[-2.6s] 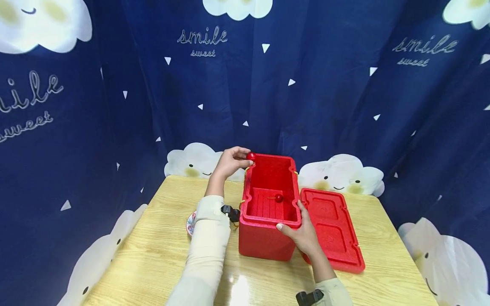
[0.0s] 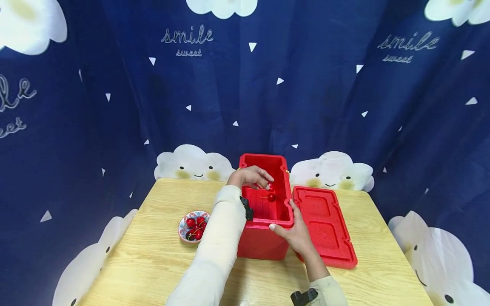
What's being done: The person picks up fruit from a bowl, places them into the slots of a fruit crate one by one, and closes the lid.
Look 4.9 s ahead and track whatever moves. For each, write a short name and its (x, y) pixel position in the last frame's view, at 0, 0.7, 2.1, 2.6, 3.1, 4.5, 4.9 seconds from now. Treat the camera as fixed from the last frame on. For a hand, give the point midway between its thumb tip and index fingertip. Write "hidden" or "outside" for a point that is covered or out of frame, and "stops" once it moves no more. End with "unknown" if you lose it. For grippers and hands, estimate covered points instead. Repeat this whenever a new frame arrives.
red cherry: (269, 187) (259, 213) stops
left hand: (274, 185) (270, 174) (230, 196) (214, 209) (202, 219) (191, 219) (193, 219)

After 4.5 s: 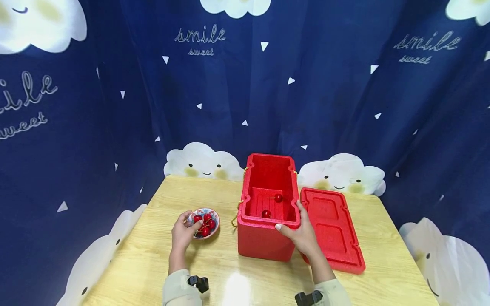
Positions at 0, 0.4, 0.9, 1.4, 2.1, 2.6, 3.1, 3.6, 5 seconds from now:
dark red cherry: (198, 218) (198, 218) (198, 218) (202, 218) (202, 219) (203, 219) (203, 218) (202, 217) (206, 207)
left hand: (199, 216) (201, 216) (204, 217) (206, 216) (206, 219) (207, 219) (206, 220) (204, 217) (207, 207)

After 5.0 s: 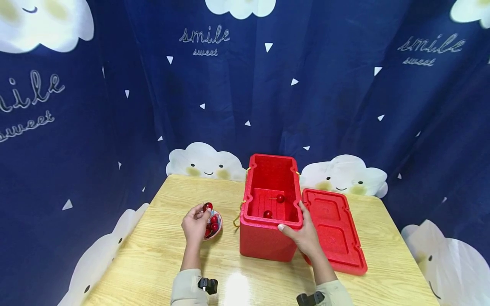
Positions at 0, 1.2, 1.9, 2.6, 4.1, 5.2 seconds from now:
dark red cherry: (208, 207) (227, 193) (237, 176) (246, 164) (264, 170) (275, 177)
left hand: (209, 206) (227, 193) (237, 176) (248, 163) (265, 170) (278, 177)

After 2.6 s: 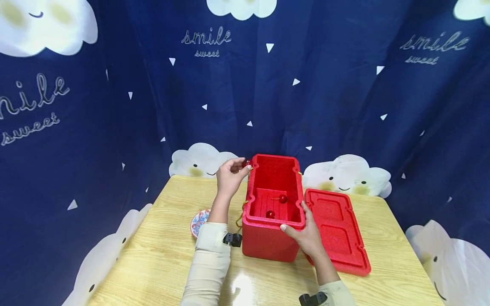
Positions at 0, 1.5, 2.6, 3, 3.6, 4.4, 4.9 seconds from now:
dark red cherry: (247, 164) (265, 170) (276, 177) (276, 178) (272, 208) stops
left hand: (250, 163) (267, 170) (280, 177) (280, 179) (275, 178) (261, 177) (247, 189)

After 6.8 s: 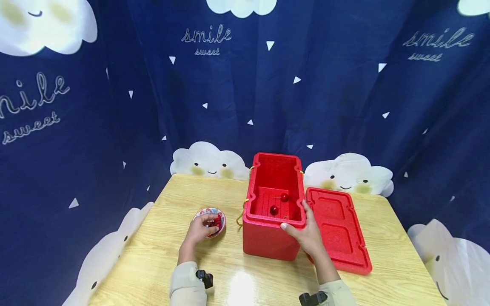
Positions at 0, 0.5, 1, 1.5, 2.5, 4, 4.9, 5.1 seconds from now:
red cherry: hidden (213, 223) (213, 223) (217, 216) (224, 200) (251, 166) (271, 159) (271, 157)
left hand: (220, 223) (220, 225) (221, 225) (220, 217) (226, 200) (254, 168) (274, 160) (273, 158)

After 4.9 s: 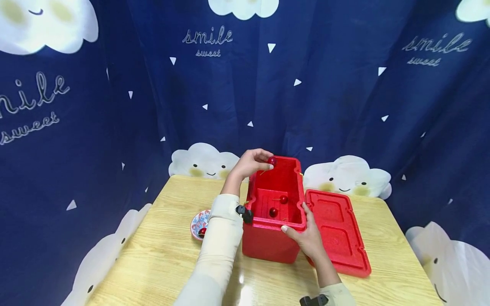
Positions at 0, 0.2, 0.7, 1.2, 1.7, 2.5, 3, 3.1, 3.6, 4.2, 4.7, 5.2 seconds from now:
red cherry: (272, 161) (272, 159) (273, 165) (274, 172) (274, 179) hidden hidden hidden hidden hidden hidden hidden
left hand: (274, 162) (274, 160) (275, 166) (275, 173) (277, 180) (272, 178) (262, 181) (259, 185) (249, 197) (240, 207) (231, 214) (224, 221)

